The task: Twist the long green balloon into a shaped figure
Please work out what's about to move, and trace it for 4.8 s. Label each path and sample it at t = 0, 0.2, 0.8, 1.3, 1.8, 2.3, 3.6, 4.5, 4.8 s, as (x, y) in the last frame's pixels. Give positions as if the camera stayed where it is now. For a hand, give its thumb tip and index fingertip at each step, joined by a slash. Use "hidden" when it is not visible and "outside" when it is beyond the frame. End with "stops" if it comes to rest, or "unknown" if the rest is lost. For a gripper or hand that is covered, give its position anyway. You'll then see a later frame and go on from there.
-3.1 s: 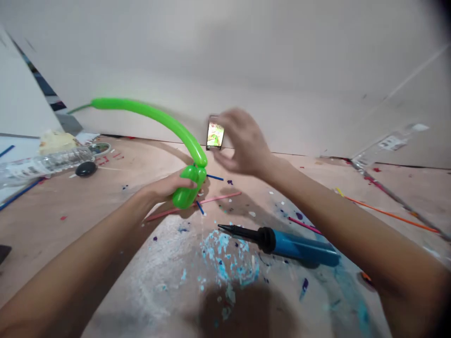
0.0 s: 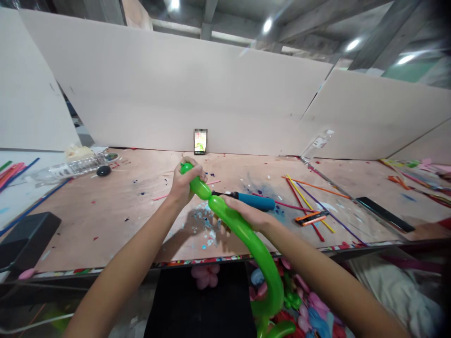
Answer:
long green balloon: (265, 261) (280, 258) (290, 248) (278, 253) (276, 255) (276, 255) (270, 256) (275, 264) (278, 263)
left hand: (202, 166)/(193, 169) (207, 158)/(196, 156) (224, 176)/(221, 162) (225, 189)/(221, 180) (221, 176)/(210, 181) (213, 170)/(206, 176) (210, 184)/(211, 184) (221, 196)/(213, 186) (222, 205)/(218, 196)
right hand: (218, 203)/(214, 211) (224, 196)/(226, 187) (234, 187)/(226, 200) (224, 188)/(221, 197) (213, 193)/(216, 184) (211, 198)/(214, 200) (222, 189)/(222, 194) (216, 207)/(210, 205) (225, 204)/(222, 213)

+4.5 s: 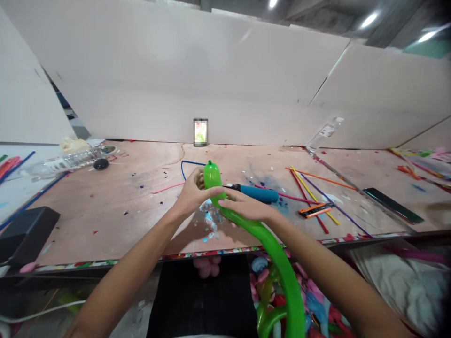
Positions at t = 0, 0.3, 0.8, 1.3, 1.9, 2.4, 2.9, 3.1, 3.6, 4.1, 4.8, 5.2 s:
long green balloon: (280, 260) (284, 259) (289, 260) (317, 227) (332, 199) (325, 188) (330, 181) (328, 179) (332, 185) (336, 167) (342, 140) (339, 174)
left hand: (222, 189)/(214, 179) (224, 198)/(219, 188) (218, 199)/(217, 183) (193, 192)/(187, 175) (211, 199)/(209, 184) (221, 197)/(219, 189) (219, 198)/(223, 198) (213, 197)/(213, 196) (211, 191)/(210, 186) (213, 193)/(210, 193) (211, 194)/(210, 193) (218, 202)/(213, 195)
right hand: (217, 201)/(211, 198) (227, 198)/(223, 207) (231, 205)/(221, 203) (264, 196)/(265, 216) (244, 199)/(239, 192) (225, 198)/(221, 185) (224, 196)/(222, 194) (230, 191)/(224, 184) (225, 184)/(222, 181) (231, 185)/(227, 181) (235, 190)/(235, 187) (235, 188)/(232, 181)

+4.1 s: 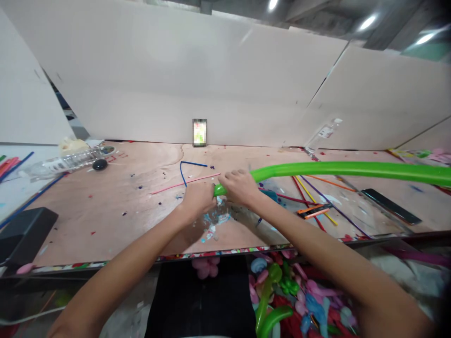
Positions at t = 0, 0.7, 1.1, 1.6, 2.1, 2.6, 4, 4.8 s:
long green balloon: (331, 168) (336, 141) (334, 175) (328, 129) (324, 129) (323, 184) (329, 146) (328, 178)
left hand: (210, 194)/(207, 193) (209, 195)/(208, 194) (215, 202)/(211, 196) (228, 215)/(219, 207) (224, 213)/(220, 212) (221, 202)/(217, 205) (218, 199)/(216, 203) (210, 201)/(211, 184)
right hand: (228, 185)/(225, 181) (232, 191)/(232, 188) (233, 188)/(230, 182) (230, 197)/(229, 194) (224, 206)/(225, 203) (221, 194)/(221, 196) (219, 194)/(218, 194) (230, 189)/(225, 183)

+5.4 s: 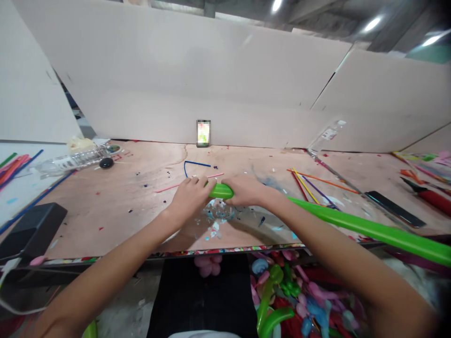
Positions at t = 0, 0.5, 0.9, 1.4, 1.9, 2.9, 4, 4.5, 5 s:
long green balloon: (335, 217) (331, 216) (326, 204) (303, 185) (297, 185) (279, 174) (303, 120) (312, 175) (226, 194)
left hand: (211, 197)/(213, 183) (217, 203)/(213, 199) (219, 200)/(209, 207) (223, 198)/(215, 207) (231, 211)/(214, 216) (220, 202)/(217, 213) (218, 195)/(221, 210) (227, 205)/(220, 197) (222, 200)/(216, 206)

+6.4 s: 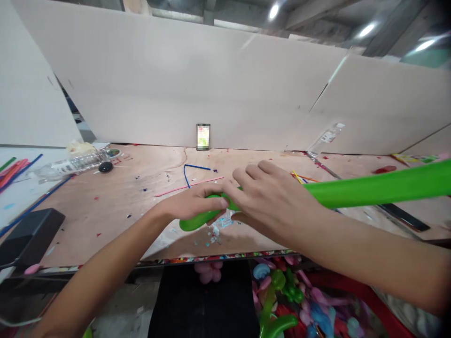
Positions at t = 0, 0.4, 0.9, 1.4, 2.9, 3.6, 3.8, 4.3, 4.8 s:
long green balloon: (331, 194) (319, 214) (293, 273) (264, 279) (229, 234) (227, 232) (234, 224) (234, 222) (217, 201)
left hand: (231, 204)/(228, 210) (233, 213)/(230, 208) (226, 237)/(232, 216) (223, 219)/(224, 211) (225, 256)/(243, 208) (226, 248)/(230, 236) (215, 228)/(223, 220) (213, 200)/(214, 199) (212, 192)/(208, 195)
right hand: (238, 201)/(235, 192) (238, 214)/(234, 195) (241, 222)/(243, 244) (220, 229)/(215, 222) (224, 244)/(222, 231) (225, 243)/(225, 224) (230, 233)/(225, 215) (213, 143)/(218, 141) (205, 135)/(208, 137)

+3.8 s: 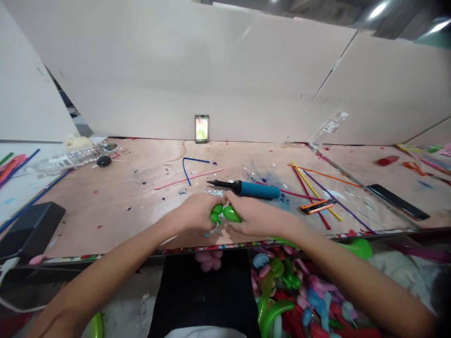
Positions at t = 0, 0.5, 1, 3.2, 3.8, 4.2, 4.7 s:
long green balloon: (233, 215) (233, 213) (217, 193) (218, 195) (218, 195) (218, 194) (225, 203)
left hand: (214, 219)/(221, 211) (212, 192)/(214, 191) (211, 184)/(207, 187) (212, 186)/(210, 187) (212, 187)/(210, 187) (212, 186)/(210, 187) (209, 188)/(213, 185)
right hand: (228, 223)/(224, 206) (212, 134)/(218, 132) (204, 127)/(207, 129) (206, 126)/(207, 129) (205, 123)/(208, 128) (205, 124)/(208, 128) (206, 129)/(210, 130)

